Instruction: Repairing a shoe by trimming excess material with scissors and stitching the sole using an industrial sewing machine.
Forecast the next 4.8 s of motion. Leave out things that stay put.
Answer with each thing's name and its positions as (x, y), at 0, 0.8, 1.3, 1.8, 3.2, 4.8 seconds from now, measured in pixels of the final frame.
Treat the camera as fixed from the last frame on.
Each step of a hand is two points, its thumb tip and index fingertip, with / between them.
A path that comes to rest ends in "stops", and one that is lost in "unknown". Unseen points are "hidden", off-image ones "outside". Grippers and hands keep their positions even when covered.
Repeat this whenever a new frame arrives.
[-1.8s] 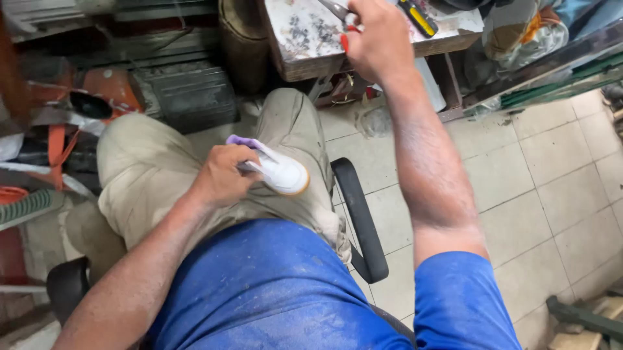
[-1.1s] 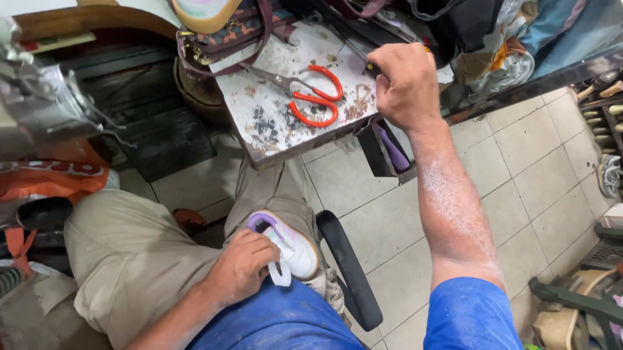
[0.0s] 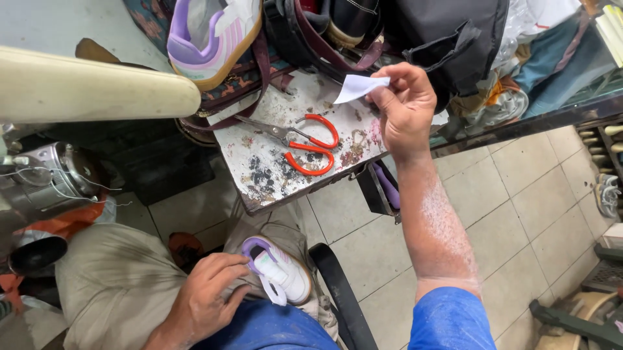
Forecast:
white and purple child's sneaker: (277, 269) (277, 269) (277, 269) (277, 269) (277, 269) (287, 280)
white rectangular velcro piece: (359, 88) (335, 104) (335, 104) (335, 104) (342, 107) hidden
white slotted strap piece: hidden hidden hidden (396, 67) (397, 85) (397, 85)
left hand: (251, 285)/(248, 272) (245, 265)/(241, 257) (252, 263)/(246, 254) (247, 262)/(241, 254) (243, 284)/(240, 272) (261, 311)/(259, 295)
right hand: (372, 87)/(388, 73) (360, 137)/(362, 127) (374, 79)/(386, 66) (406, 78)/(408, 75) (354, 119)/(349, 109) unknown

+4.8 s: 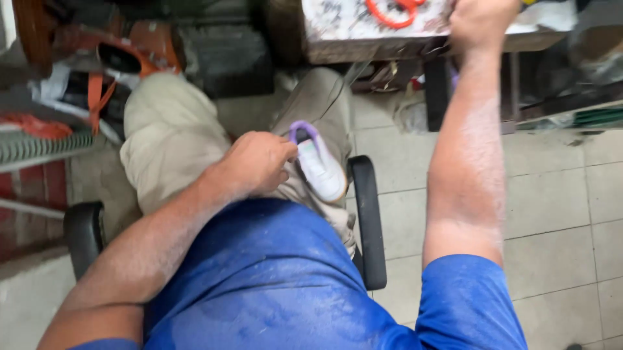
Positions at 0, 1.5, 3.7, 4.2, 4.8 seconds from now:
white and purple child's sneaker: (317, 163) (317, 160) (303, 142) (302, 137) (313, 143)
white rectangular velcro piece: hidden outside hidden (304, 154) (311, 141)
left hand: (285, 177)/(287, 161) (299, 168)/(298, 158) (274, 153)/(285, 142) (288, 148)/(288, 140) (285, 139)/(293, 135)

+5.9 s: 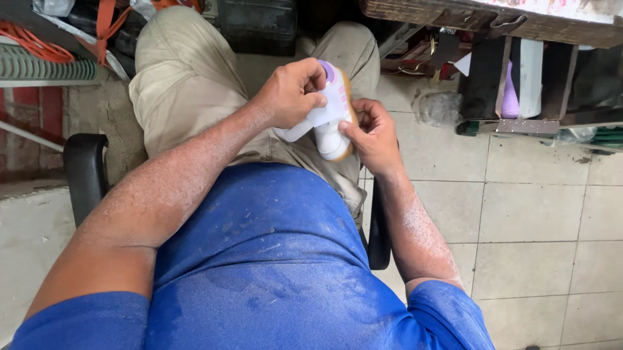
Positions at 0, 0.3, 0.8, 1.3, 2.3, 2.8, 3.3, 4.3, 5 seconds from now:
white rectangular velcro piece: (328, 105) (328, 105) (320, 99) (312, 107) (297, 107) (307, 110) stops
left hand: (321, 102)/(319, 90) (325, 106)/(322, 91) (310, 93)/(313, 88) (306, 103)/(311, 89) (291, 93)/(298, 91) (305, 106)/(301, 95) (305, 102)/(305, 94) stops

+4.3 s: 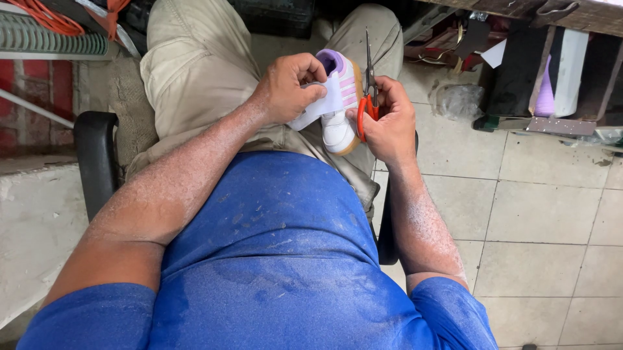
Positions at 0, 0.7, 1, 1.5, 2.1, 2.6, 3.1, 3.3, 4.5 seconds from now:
right hand: (348, 112)/(372, 81) (348, 112)/(372, 82) (349, 112)/(371, 82) (348, 113)/(368, 82) (346, 113)/(367, 82) (344, 108)/(363, 83) (341, 109)/(360, 83) stops

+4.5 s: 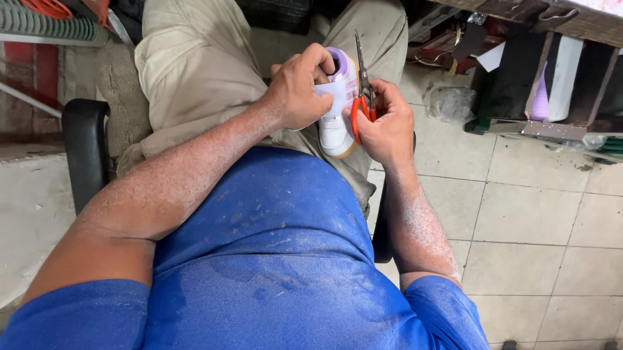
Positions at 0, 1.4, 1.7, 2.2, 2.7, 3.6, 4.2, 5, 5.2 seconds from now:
red-handled scissors: (363, 93) (378, 168) (377, 164) (375, 167) (372, 168) (369, 170) (542, 53) outside outside
white rectangular velcro piece: (330, 97) (361, 83) (363, 93) (357, 100) (355, 112) (356, 123) outside hidden hidden
left hand: (323, 98)/(327, 73) (357, 81)/(348, 45) (363, 92)/(352, 57) (361, 103)/(360, 72) (356, 126)/(381, 109) (353, 129)/(389, 116) outside unknown
right hand: (349, 112)/(363, 87) (366, 190)/(367, 148) (365, 177)/(369, 149) (356, 180)/(368, 149) (354, 177)/(362, 149) (350, 177)/(361, 154) (521, 71)/(552, 44) outside unknown

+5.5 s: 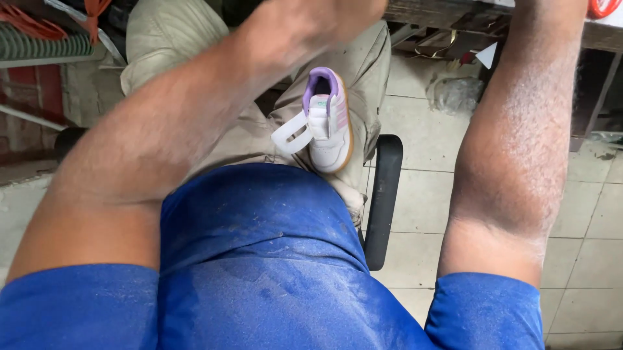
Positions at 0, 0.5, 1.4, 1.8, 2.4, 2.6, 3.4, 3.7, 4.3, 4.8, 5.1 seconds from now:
white and purple child's sneaker: (328, 121) (334, 122) (332, 119) (332, 117) (293, 128) (292, 131) (297, 125) (297, 125) (293, 126) (296, 126) (291, 128)
small white velcro cutting: hidden hidden (326, 126) (327, 118) (298, 131) (297, 130) (295, 130) (293, 129) (286, 129) (291, 134) (286, 130)

